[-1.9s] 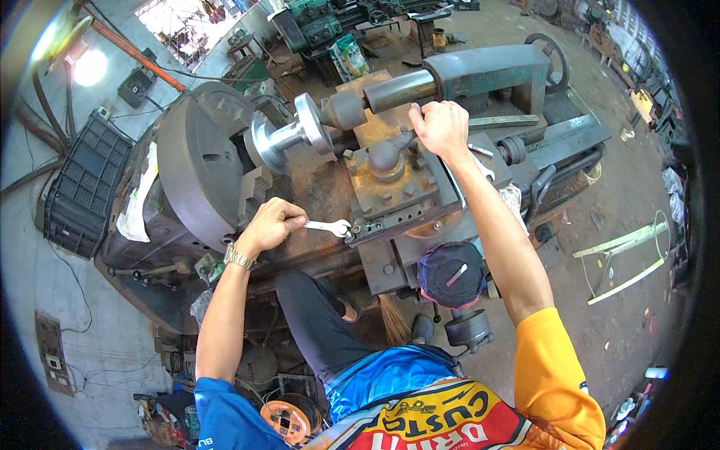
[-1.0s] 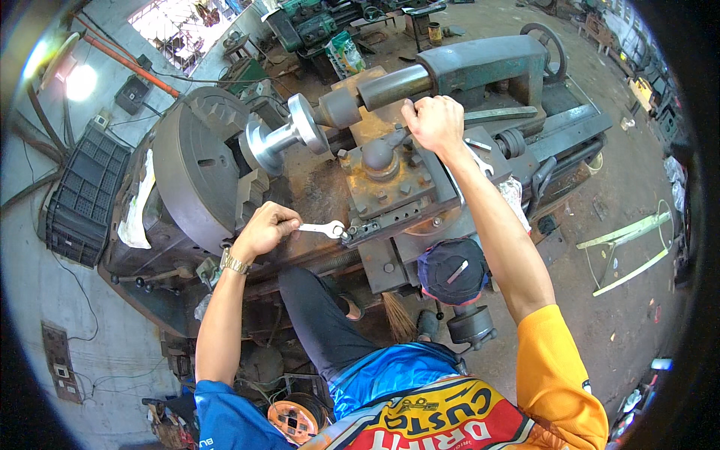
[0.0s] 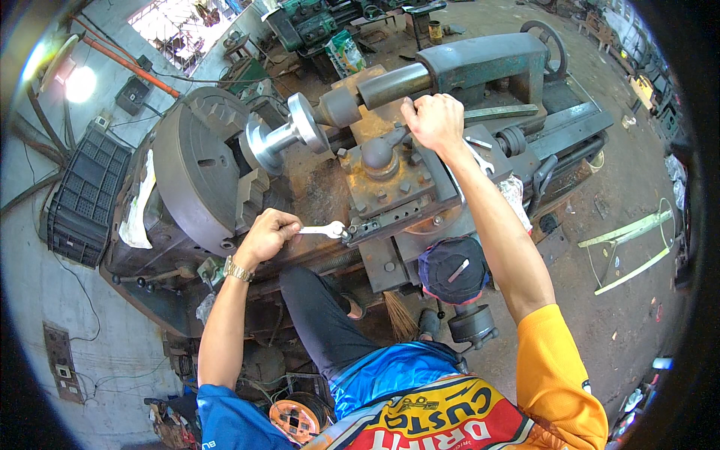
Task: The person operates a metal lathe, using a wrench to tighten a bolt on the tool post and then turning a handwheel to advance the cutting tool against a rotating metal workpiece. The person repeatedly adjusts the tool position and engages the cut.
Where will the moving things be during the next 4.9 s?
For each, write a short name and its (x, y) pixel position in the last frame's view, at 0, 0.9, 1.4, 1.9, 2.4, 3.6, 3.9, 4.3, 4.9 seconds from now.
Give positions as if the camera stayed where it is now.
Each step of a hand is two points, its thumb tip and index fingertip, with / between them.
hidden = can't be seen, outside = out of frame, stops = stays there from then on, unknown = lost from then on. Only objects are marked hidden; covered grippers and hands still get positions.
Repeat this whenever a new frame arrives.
silver combination wrench: (307, 229) (306, 230) (306, 232) (330, 264) (373, 243) (306, 231) (311, 226) (312, 227) (312, 232)
left hand: (298, 228)/(295, 238) (296, 228)/(291, 239) (299, 230)/(292, 241) (327, 271)/(336, 282) (383, 230)/(394, 239) (296, 235)/(298, 237) (303, 227)/(303, 230) (305, 227)/(306, 231) (304, 234)/(302, 237)

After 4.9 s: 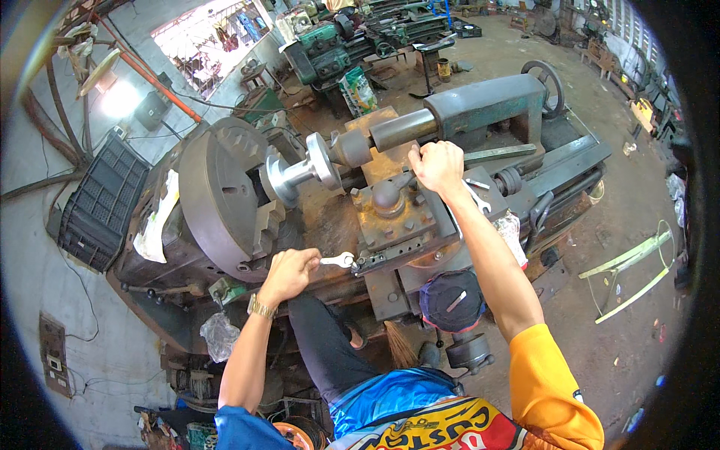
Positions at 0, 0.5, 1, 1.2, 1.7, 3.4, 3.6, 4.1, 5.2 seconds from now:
silver combination wrench: (324, 261) (332, 288) (352, 293) (371, 285) (398, 271) (329, 260) (326, 259) (328, 256) (340, 289)
left hand: (316, 262)/(314, 265) (331, 295)/(330, 311) (352, 301)/(354, 313) (375, 283)/(386, 289) (403, 264)/(414, 270) (323, 262)/(329, 259) (321, 262)/(326, 259) (321, 260)/(327, 257) (343, 295)/(350, 301)

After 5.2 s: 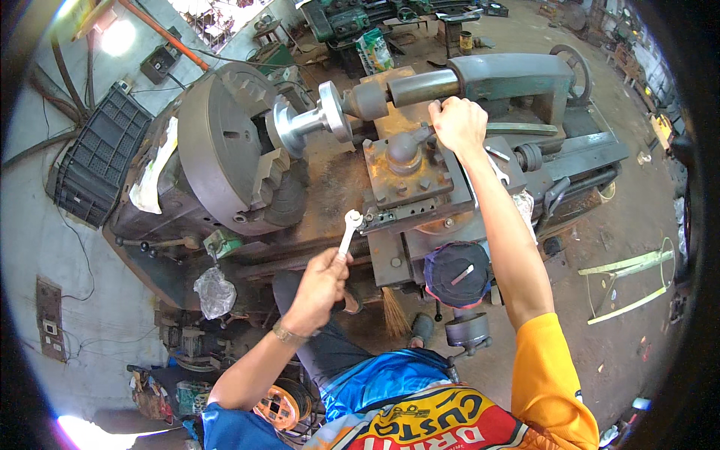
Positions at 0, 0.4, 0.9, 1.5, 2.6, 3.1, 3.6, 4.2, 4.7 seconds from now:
silver combination wrench: (343, 247) (384, 240) (413, 231) (314, 227) (334, 210) (334, 213) (328, 211) (322, 243) (342, 249)
left hand: (346, 254)/(352, 262) (396, 231)/(402, 231) (422, 222)/(433, 222) (313, 231)/(315, 238) (328, 209)/(326, 209) (329, 213)/(319, 213) (327, 215)/(309, 217) (326, 253)/(312, 270) (336, 253)/(338, 279)

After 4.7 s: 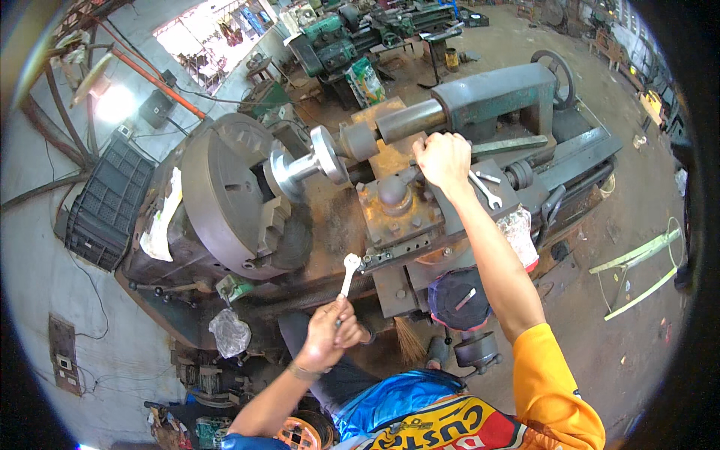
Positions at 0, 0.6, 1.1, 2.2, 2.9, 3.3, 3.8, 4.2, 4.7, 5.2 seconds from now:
silver combination wrench: (345, 289) (387, 261) (346, 273) (330, 253) (329, 252) (330, 255) (333, 260) (351, 289) (392, 259) (385, 279)
left hand: (340, 293)/(344, 316) (394, 248)/(416, 250) (343, 280)/(357, 282) (325, 252)/(315, 257) (327, 250)/(316, 256) (327, 254)/(317, 260) (333, 263)/(324, 266) (354, 298)/(362, 300) (421, 242)/(398, 247) (388, 290)/(403, 286)

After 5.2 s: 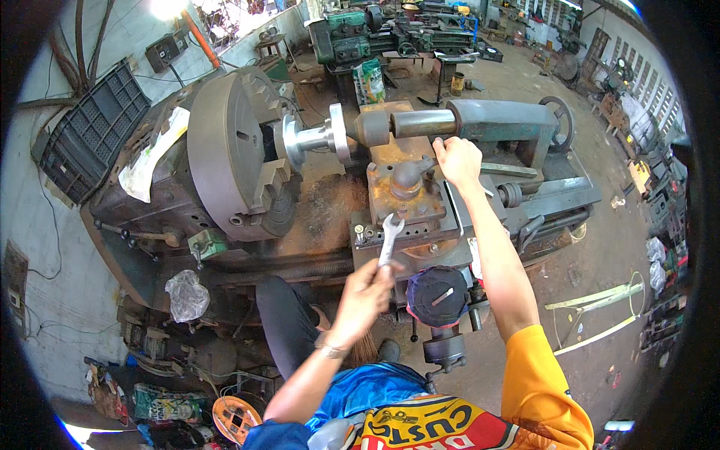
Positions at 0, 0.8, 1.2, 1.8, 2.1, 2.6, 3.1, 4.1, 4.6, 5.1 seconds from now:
silver combination wrench: (385, 256) (330, 222) (333, 221) (333, 222) (333, 225) (333, 245) (376, 258) (324, 241) (325, 223) (325, 221)
left hand: (387, 266)/(400, 267) (325, 217)/(310, 224) (328, 216)/(314, 222) (330, 219)/(314, 222) (331, 222)/(315, 225) (330, 248)/(321, 260) (385, 254)/(393, 261) (314, 244)/(315, 247) (318, 224)/(317, 227) (320, 221)/(318, 226)

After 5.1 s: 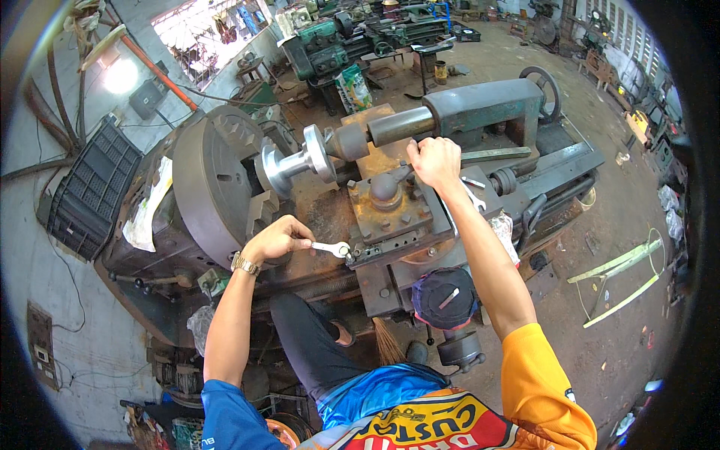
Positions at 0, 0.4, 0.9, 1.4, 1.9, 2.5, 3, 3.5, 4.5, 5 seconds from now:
silver combination wrench: (316, 245) (316, 250) (329, 277) (376, 255) (394, 279) (318, 252) (327, 245) stops
left hand: (311, 246)/(311, 251) (309, 251)/(304, 256) (327, 284)/(333, 297) (383, 244)/(392, 248) (395, 286)/(407, 288) (310, 254)/(310, 260) (320, 245)/(317, 251) (317, 242)/(313, 250) (315, 243)/(309, 251) (318, 248)/(311, 255)

